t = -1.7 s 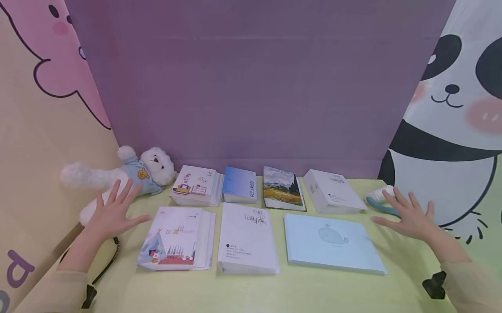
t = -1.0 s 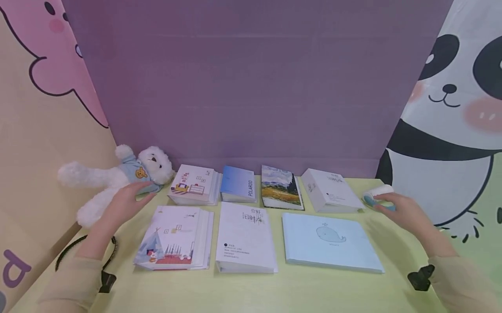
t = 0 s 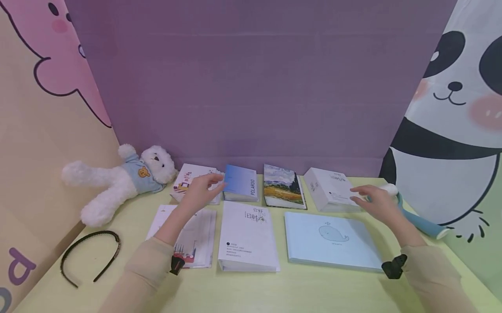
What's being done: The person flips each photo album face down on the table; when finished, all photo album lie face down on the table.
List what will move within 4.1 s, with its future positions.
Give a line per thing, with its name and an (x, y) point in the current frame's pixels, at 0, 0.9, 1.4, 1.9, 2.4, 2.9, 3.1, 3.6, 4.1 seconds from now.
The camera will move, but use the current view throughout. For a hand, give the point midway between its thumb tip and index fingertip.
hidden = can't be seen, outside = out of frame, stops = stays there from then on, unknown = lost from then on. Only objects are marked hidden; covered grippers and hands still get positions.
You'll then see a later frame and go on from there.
left hand: (236, 181) (289, 176) (308, 182) (323, 192) (328, 202) (331, 206) (332, 207) (330, 202) (325, 188)
right hand: (357, 193) (345, 193) (340, 193) (336, 197) (338, 199) (338, 198) (337, 199) (337, 193) (340, 183)

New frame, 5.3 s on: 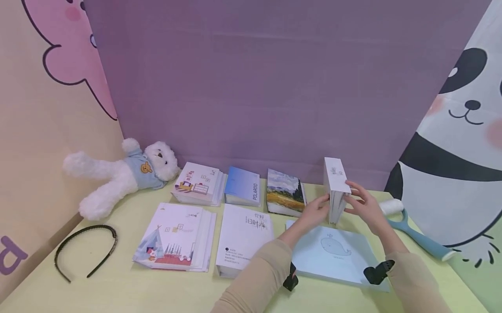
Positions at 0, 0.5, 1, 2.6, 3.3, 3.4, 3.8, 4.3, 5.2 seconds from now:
small white photo album with black text: (336, 187) (343, 188) (346, 190) (341, 203) stops
left hand: (337, 196) (346, 202) (345, 210) (335, 215) (336, 217) unknown
right hand: (351, 186) (363, 187) (366, 189) (374, 210) (373, 210) (373, 209) (372, 206) (350, 192) (306, 190)

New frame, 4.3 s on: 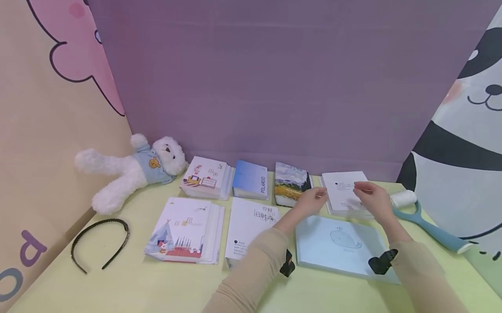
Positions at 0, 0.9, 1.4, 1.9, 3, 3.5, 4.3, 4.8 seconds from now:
left hand: (335, 191) (296, 180) (287, 187) (285, 189) (288, 191) (289, 181) (291, 174) (293, 173)
right hand: (360, 185) (315, 184) (303, 193) (300, 196) (302, 192) (303, 189) (308, 177) (311, 175)

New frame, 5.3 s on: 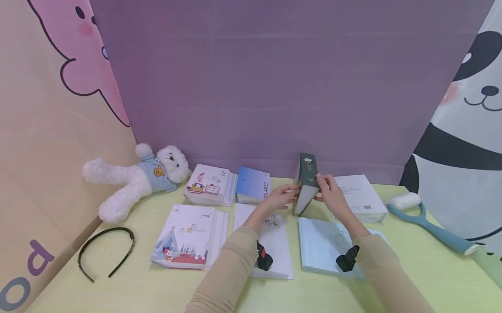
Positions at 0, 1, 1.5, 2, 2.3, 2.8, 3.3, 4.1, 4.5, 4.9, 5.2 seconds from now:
wheat field painting photo album: (307, 183) (303, 188) (301, 188) (299, 191) stops
left hand: (305, 187) (305, 201) (304, 200) (305, 203) (306, 204) (306, 202) (293, 190) (257, 173) (247, 179) (247, 190) (247, 192)
right hand: (324, 177) (327, 189) (325, 193) (325, 199) (324, 199) (324, 200) (317, 192) (283, 181) (271, 185) (267, 192) (271, 194)

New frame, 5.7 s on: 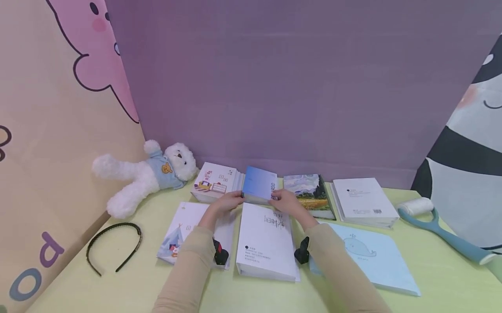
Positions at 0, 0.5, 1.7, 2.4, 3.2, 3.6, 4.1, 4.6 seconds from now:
left hand: (254, 194) (254, 185) (255, 179) (261, 179) (263, 191) (260, 194) stops
right hand: (279, 195) (277, 192) (268, 180) (275, 175) (283, 178) (285, 184) (284, 188) (285, 193)

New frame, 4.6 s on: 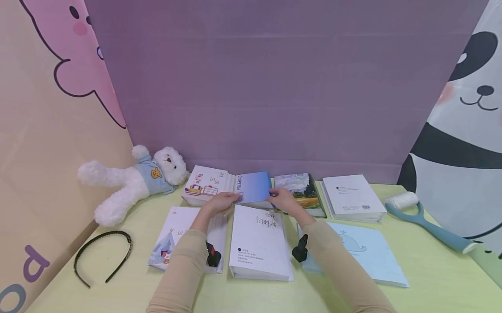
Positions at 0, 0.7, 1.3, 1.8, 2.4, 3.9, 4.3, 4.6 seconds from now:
left hand: (250, 194) (252, 194) (244, 188) (226, 179) (202, 178) (198, 187) (199, 180) (201, 172)
right hand: (277, 193) (277, 193) (274, 187) (253, 180) (233, 183) (227, 197) (226, 195) (224, 194)

